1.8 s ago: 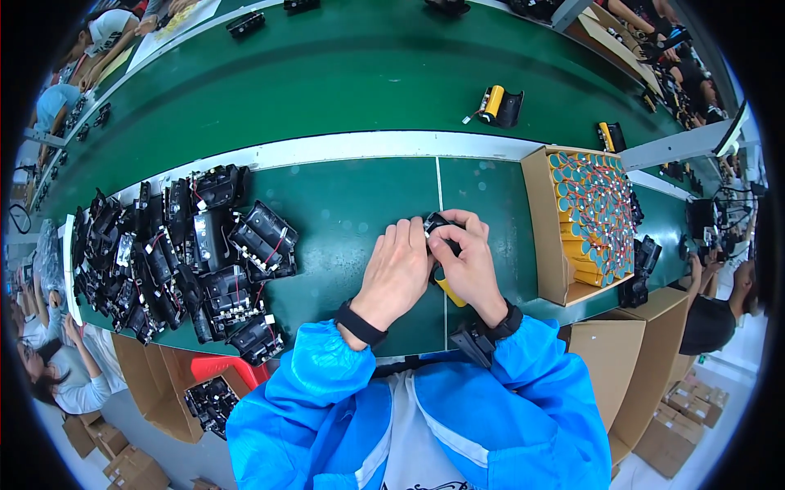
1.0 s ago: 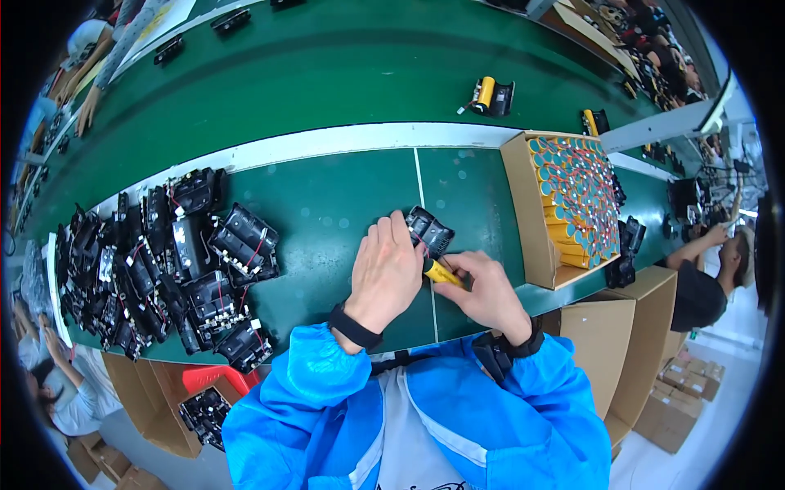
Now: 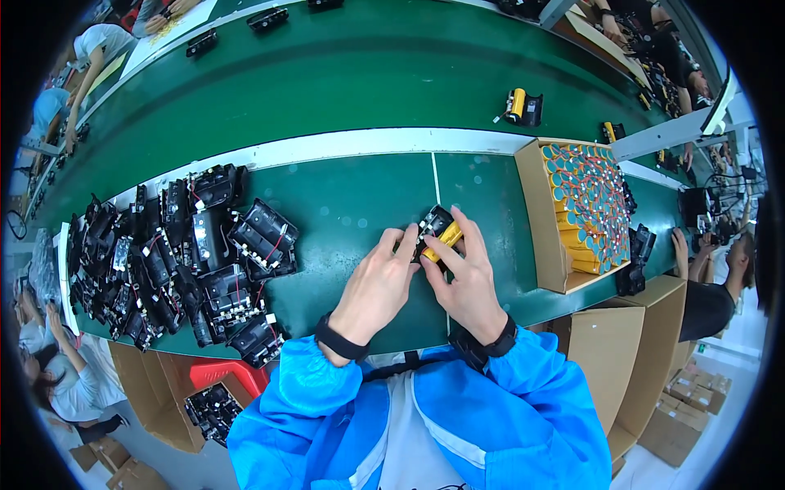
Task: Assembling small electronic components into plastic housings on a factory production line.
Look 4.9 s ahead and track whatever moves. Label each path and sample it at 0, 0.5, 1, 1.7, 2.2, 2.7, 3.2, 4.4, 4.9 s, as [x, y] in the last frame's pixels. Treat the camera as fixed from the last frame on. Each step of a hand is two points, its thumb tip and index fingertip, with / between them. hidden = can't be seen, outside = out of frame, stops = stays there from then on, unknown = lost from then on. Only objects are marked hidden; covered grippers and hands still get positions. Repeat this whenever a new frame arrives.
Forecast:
black plastic housing: [435, 228] [446, 237] [469, 243] [501, 243] [486, 100] stops
yellow battery: [443, 241] [452, 241] [480, 235] [495, 220] [475, 89] stops
black plastic housing: [267, 18] [267, 18] [267, 18] [267, 18] [267, 18] [379, 106] [476, 212] [463, 247] [439, 242]
yellow battery: hidden hidden hidden hidden [626, 279] [589, 292] [492, 272] hidden hidden
left hand: [413, 267]/[415, 230] [399, 265]/[414, 241] [409, 237]/[409, 210] [433, 229]/[414, 204] [386, 72]/[367, 63] [325, 25]/[319, 3] [388, 213]/[407, 204] [418, 248]/[405, 209] [418, 255]/[409, 215]
right hand: [430, 260]/[430, 238] [424, 256]/[441, 222] [414, 258]/[428, 221] [573, 249]/[584, 233] [634, 289]/[641, 267] [607, 280]/[587, 260] [504, 233]/[486, 232] [436, 236]/[433, 231] [421, 235]/[419, 231]

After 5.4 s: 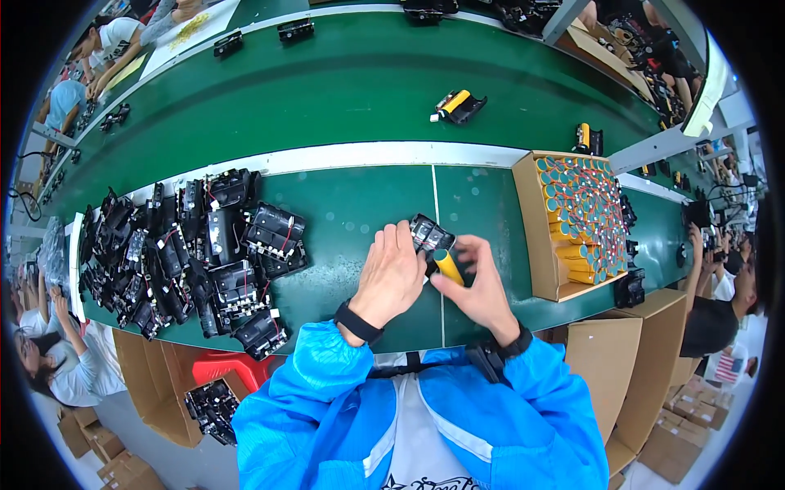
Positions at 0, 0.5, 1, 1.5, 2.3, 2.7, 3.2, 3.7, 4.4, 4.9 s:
black plastic housing: [430, 236] [435, 239] [433, 239] [427, 242] [419, 245] [426, 247] [436, 240] [434, 263] [464, 225] [476, 107]
yellow battery: [449, 268] [458, 255] [444, 248] [430, 250] [427, 246] [427, 247] [442, 235] [440, 246] [463, 205] [466, 161]
yellow battery: hidden hidden hidden hidden hidden hidden hidden hidden [574, 250] [608, 277]
left hand: [416, 258]/[405, 224] [424, 261]/[411, 229] [419, 264]/[408, 224] [402, 273]/[412, 251] [406, 261]/[410, 232] [420, 253]/[413, 225] [422, 228]/[417, 210] [419, 233]/[412, 222] [434, 205]/[408, 189] [450, 62]/[438, 47]
right hand: [437, 269]/[443, 249] [467, 260]/[463, 238] [430, 269]/[435, 242] [418, 264]/[422, 234] [413, 262]/[426, 224] [413, 269]/[427, 225] [404, 269]/[426, 216] [396, 273]/[419, 221] [566, 262]/[580, 247] [616, 287]/[616, 274]

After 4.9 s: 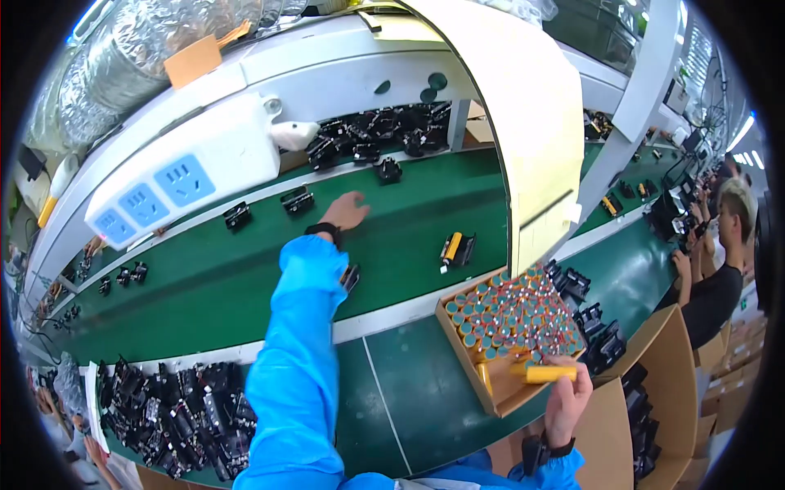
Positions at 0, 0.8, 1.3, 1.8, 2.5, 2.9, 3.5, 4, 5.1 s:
yellow battery: [365, 347] [358, 293] stops
black plastic housing: [389, 171] [403, 223] [373, 416] [373, 398] [375, 402] [378, 401] [378, 401] [383, 402] [374, 398]
yellow battery: [551, 374] [542, 405] [429, 428] [401, 427] hidden hidden hidden [414, 413] [383, 402]
left hand: [368, 221]/[357, 207] [388, 249]/[382, 226] [387, 404]/[382, 394] [381, 402]/[355, 388] [381, 417]/[363, 384] [378, 418]/[362, 388] stops
right hand: [559, 381]/[561, 365] [562, 385]/[534, 393] [422, 400]/[410, 407] [384, 401]/[381, 404] [383, 401]/[382, 398] [381, 405]/[379, 400] [380, 401]/[380, 396] [425, 417]/[416, 404] [377, 419]/[374, 402]

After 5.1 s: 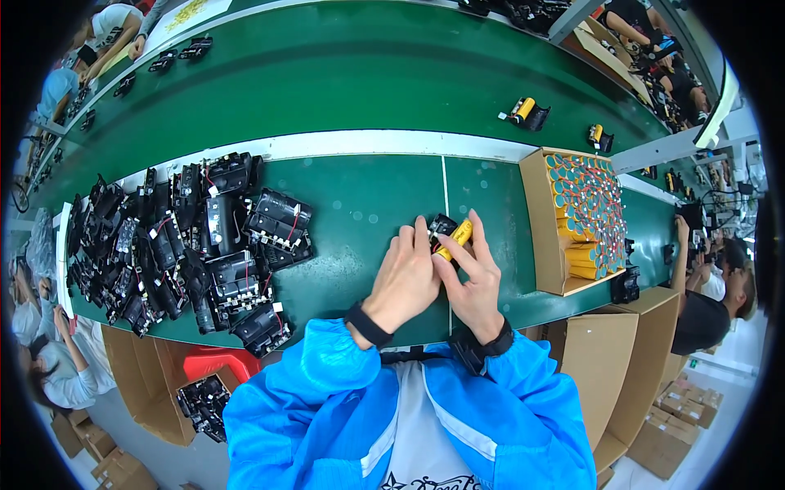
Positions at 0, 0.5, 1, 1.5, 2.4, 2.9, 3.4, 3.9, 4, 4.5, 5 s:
black plastic housing: [443, 233] [434, 235] [435, 235] [422, 238] [422, 139] [428, 90] stops
yellow battery: [455, 240] [445, 240] [441, 239] [427, 234] [419, 124] [414, 88] stops
black plastic housing: [278, 218] [278, 218] [278, 218] [278, 218] [278, 218] [278, 218] [283, 222] [422, 291] [433, 284] [435, 267] [438, 254]
yellow battery: hidden hidden hidden hidden [587, 258] [576, 252] [596, 295] [501, 314] [494, 316] [478, 311] [464, 306]
left hand: [429, 264]/[418, 223] [404, 270]/[420, 241] [401, 272]/[421, 243] [420, 250]/[408, 233] [416, 142]/[395, 138] [469, 150]/[438, 132] [255, 243]/[285, 192] [405, 277]/[441, 264] [427, 278]/[456, 268] [424, 287]/[402, 257] [431, 275]/[419, 236]
right hand: [434, 262]/[438, 238] [429, 260]/[443, 231] [424, 262]/[434, 230] [414, 268]/[430, 226] [579, 266]/[598, 254] [587, 256]/[598, 251] [628, 279]/[619, 255] [515, 273]/[500, 271] [504, 277]/[491, 277] [481, 266]/[474, 264] [439, 259]/[433, 264]

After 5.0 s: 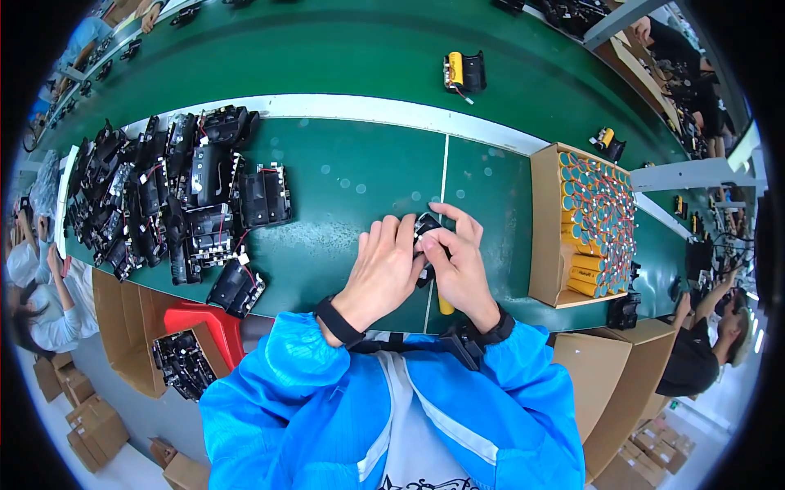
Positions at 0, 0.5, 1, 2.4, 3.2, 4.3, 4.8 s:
black plastic housing: [427, 239] [422, 237] [422, 231] [426, 219] [421, 226] [486, 219] [496, 74]
yellow battery: [445, 300] [423, 281] [415, 276] [424, 225] [422, 230] [487, 197] [484, 64]
left hand: [416, 260]/[410, 217] [413, 261]/[410, 216] [413, 264]/[412, 215] [423, 248]/[409, 204] [390, 259]/[409, 234] [440, 202]/[419, 183] [422, 45]/[406, 43]
right hand: [427, 245]/[420, 248] [424, 244]/[417, 247] [423, 247]/[419, 245] [428, 256]/[441, 228] [419, 255]/[438, 223] [568, 252]/[584, 240] [576, 250]/[590, 244]

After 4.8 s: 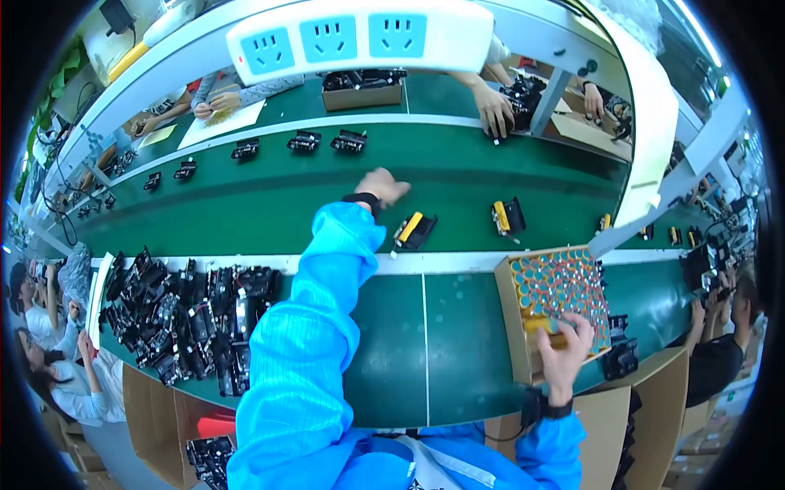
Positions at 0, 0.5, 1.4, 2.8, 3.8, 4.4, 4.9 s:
black plastic housing: [348, 142] [363, 147] [425, 339] [425, 345] [424, 343] [430, 343] [433, 343]
yellow battery: [541, 325] [586, 375] [468, 365] [440, 377] [452, 380] [449, 379] [463, 354]
left hand: [396, 193]/[384, 191] [356, 153]/[358, 149] [415, 344]/[397, 329] [422, 360]/[418, 332] [424, 360]/[420, 338] [428, 360]/[418, 330] [433, 360]/[421, 332]
right hand: [548, 334]/[559, 325] [596, 377]/[593, 350] [460, 338]/[450, 339] [430, 351]/[426, 351] [428, 350]/[426, 351] [453, 388]/[452, 370] [453, 367]/[456, 347]

